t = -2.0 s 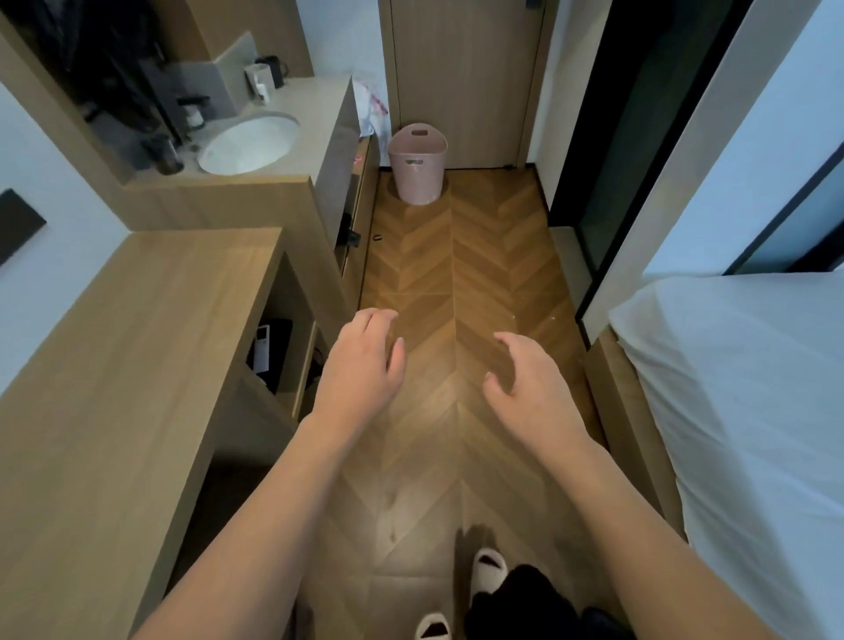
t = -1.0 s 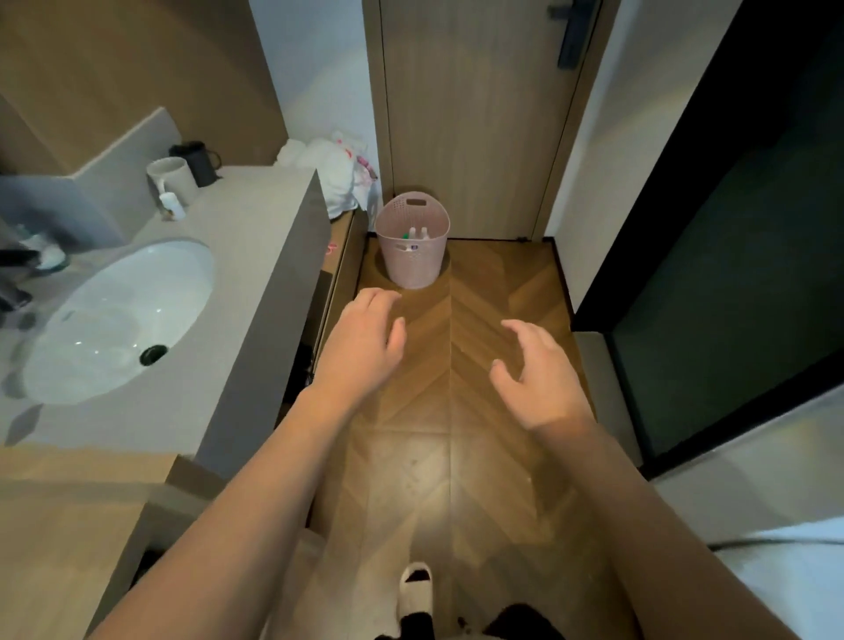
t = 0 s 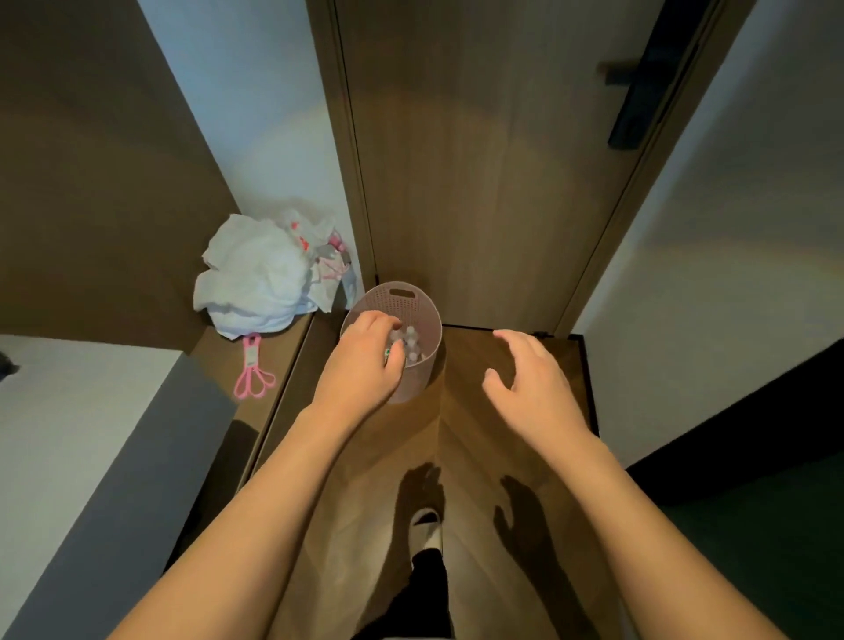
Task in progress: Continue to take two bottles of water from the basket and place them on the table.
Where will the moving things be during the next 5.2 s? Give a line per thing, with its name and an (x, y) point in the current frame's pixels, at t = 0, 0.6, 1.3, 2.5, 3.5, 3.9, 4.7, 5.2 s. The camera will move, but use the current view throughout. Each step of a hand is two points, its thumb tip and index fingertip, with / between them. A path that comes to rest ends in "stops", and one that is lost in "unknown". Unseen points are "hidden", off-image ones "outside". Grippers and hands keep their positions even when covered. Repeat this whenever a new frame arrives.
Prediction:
white-capped water bottle with red label: hidden hidden (398, 246) hidden (364, 267) (378, 235) (376, 511) outside
green-capped water bottle: hidden hidden (396, 229) (384, 341) (375, 233) (378, 210) (323, 455) outside
left hand: (396, 340)/(396, 321) (428, 215)/(425, 210) (373, 216)/(366, 214) (383, 343)/(371, 346) (364, 254)/(353, 259) (364, 215)/(357, 227) (347, 498)/(356, 523) outside
right hand: (486, 366)/(492, 327) (497, 230)/(494, 211) (424, 192)/(412, 181) (382, 335)/(382, 337) (369, 227)/(365, 217) (366, 196)/(359, 190) (305, 442)/(284, 428) outside

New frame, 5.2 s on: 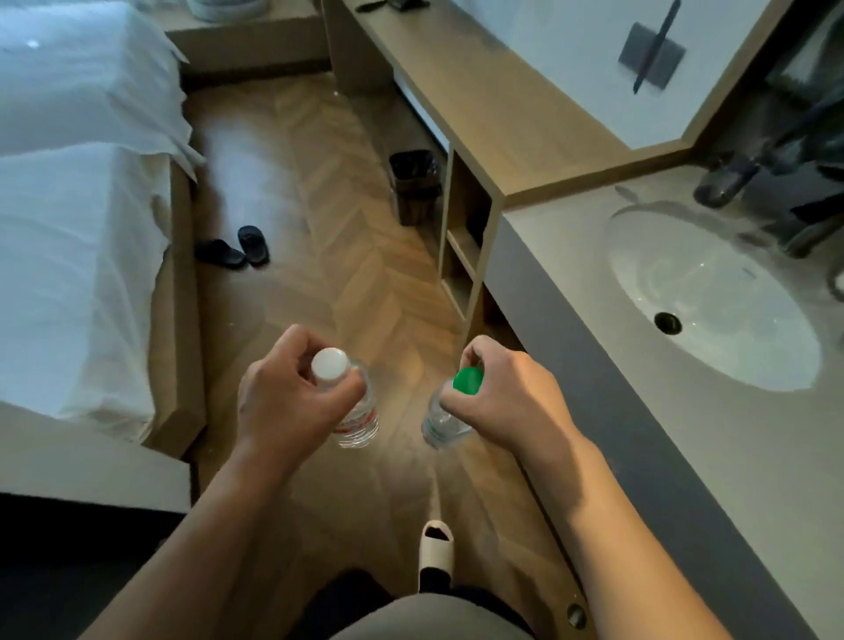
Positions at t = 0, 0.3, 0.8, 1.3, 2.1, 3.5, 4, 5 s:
white-capped water bottle with red label: (347, 401) (324, 274) (277, 129) (277, 51) outside outside outside outside
green-capped water bottle: (450, 410) (410, 288) (340, 136) (325, 53) outside outside outside outside
left hand: (363, 367)/(331, 357) (321, 223)/(296, 221) (276, 89)/(260, 80) (273, 12)/(261, 5) outside outside outside outside
right hand: (444, 389)/(469, 376) (402, 257)/(419, 248) (340, 119)/(352, 112) (319, 39)/(329, 33) outside outside outside outside

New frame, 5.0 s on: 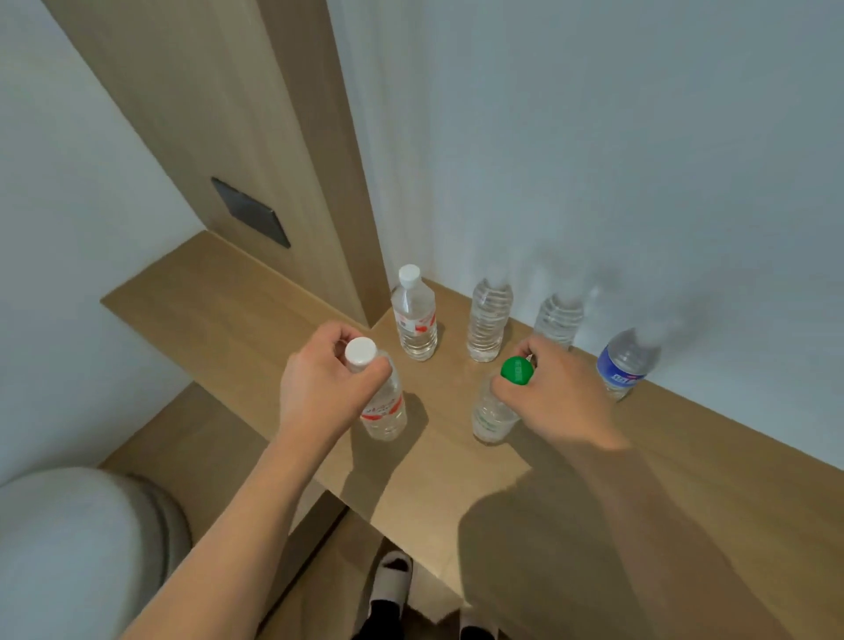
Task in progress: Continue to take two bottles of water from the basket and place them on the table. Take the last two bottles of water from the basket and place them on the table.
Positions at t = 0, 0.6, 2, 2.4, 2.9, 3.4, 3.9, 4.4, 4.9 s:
white-capped water bottle with red label: (377, 395) (358, 324) (430, 494) hidden hidden hidden hidden hidden hidden
green-capped water bottle: (500, 404) (438, 329) (514, 462) hidden hidden hidden hidden hidden hidden
left hand: (382, 355)/(365, 348) (364, 304)/(350, 299) outside unknown
right hand: (493, 379)/(509, 368) (445, 328)/(462, 320) outside unknown

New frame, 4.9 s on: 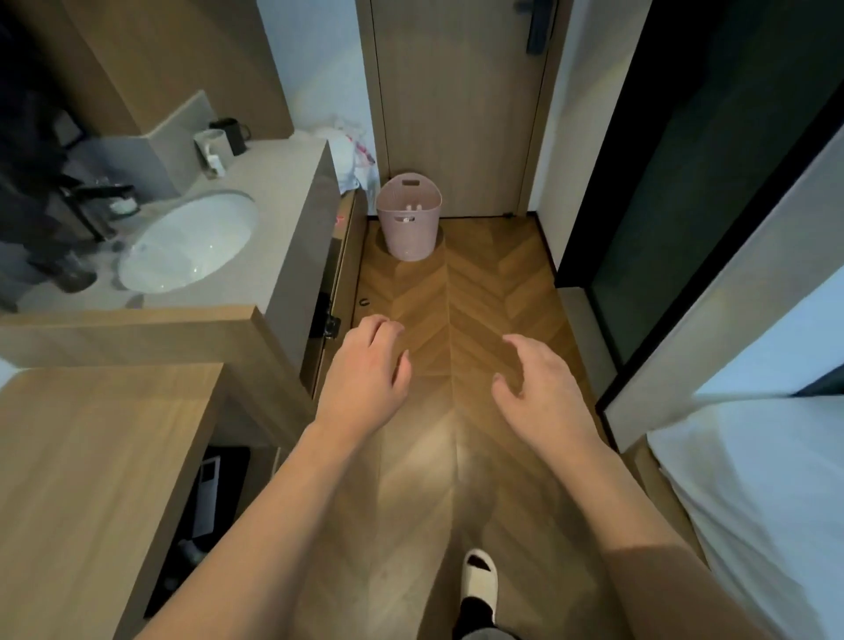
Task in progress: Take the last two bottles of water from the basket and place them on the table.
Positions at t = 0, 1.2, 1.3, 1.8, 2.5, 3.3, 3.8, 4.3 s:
water bottle with blue label: hidden hidden hidden hidden (421, 84) (408, 209) (405, 212) (400, 169)
water bottle with blue label: hidden hidden hidden hidden (427, 84) (419, 208) (416, 209) (412, 170)
left hand: (405, 353)/(400, 331) (449, 96)/(446, 91) (452, 83)/(448, 79) (445, 62)/(441, 60) (402, 80)/(394, 81) (409, 201)/(403, 207) (405, 205)/(398, 208) (399, 161)/(394, 165)
right hand: (493, 373)/(503, 331) (493, 98)/(495, 89) (496, 85)/(498, 76) (478, 59)/(479, 54) (424, 72)/(416, 70) (418, 203)/(418, 204) (414, 204)/(413, 204) (409, 165)/(406, 165)

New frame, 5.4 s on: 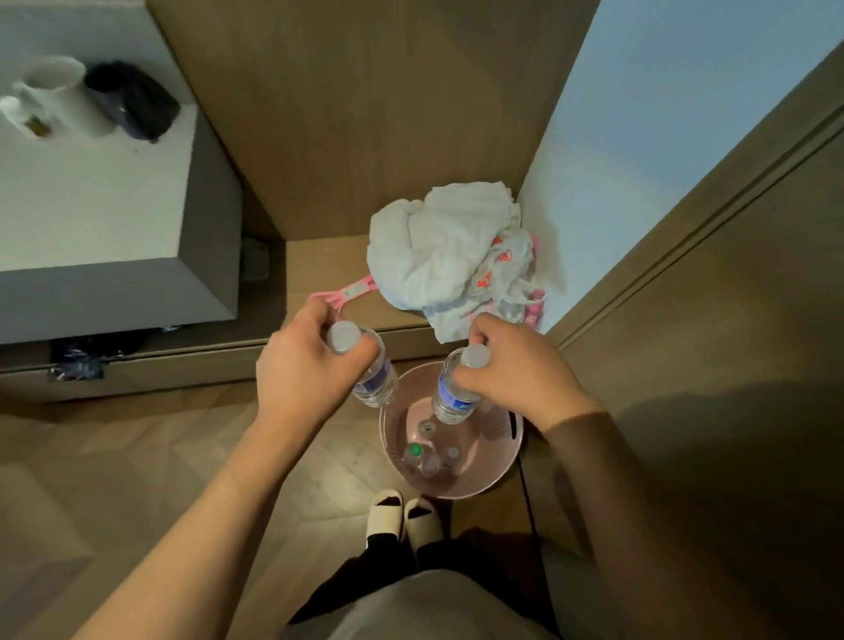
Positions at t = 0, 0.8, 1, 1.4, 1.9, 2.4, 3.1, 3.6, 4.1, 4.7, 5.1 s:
water bottle with blue label: (367, 369) outside outside outside outside hidden hidden hidden hidden hidden hidden
water bottle with blue label: (458, 388) (31, 524) outside outside outside outside outside hidden hidden hidden hidden
left hand: (372, 333)/(345, 332) outside outside outside unknown
right hand: (456, 370)/(477, 354) outside outside outside outside outside outside unknown

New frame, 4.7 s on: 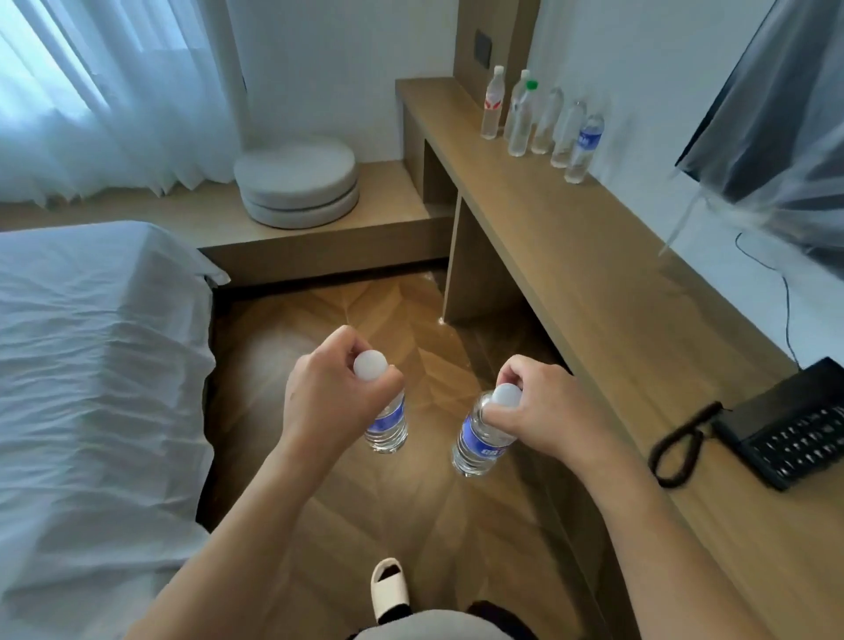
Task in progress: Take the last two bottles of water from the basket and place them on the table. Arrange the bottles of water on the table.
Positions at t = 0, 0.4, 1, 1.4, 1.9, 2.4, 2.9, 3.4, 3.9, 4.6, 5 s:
water bottle with blue label: (382, 406) (360, 270) (381, 150) (411, 96) (470, 78) (531, 88) (544, 107) (541, 108) (541, 108) hidden hidden
water bottle with blue label: (485, 434) (438, 302) (435, 173) (455, 126) (516, 110) (553, 110) (558, 119) (554, 104) hidden hidden hidden
left hand: (394, 368)/(370, 368) (370, 235)/(354, 234) (386, 129)/(377, 125) (421, 85)/(413, 78) (479, 70)/(473, 68) (541, 81)/(537, 82) (555, 99)/(552, 98) (546, 91)/(559, 80) (554, 90)/(568, 83) (558, 203)/(581, 204) (576, 331)/(604, 341)
right hand: (484, 406)/(502, 393) (433, 278)/(447, 270) (437, 159)/(447, 156) (464, 119)/(473, 117) (523, 103)/(532, 103) (560, 106)/(567, 107) (565, 115)/(571, 118) (562, 100)/(577, 101) (552, 98)/(579, 95) (517, 224)/(546, 239) (508, 348)/(531, 384)

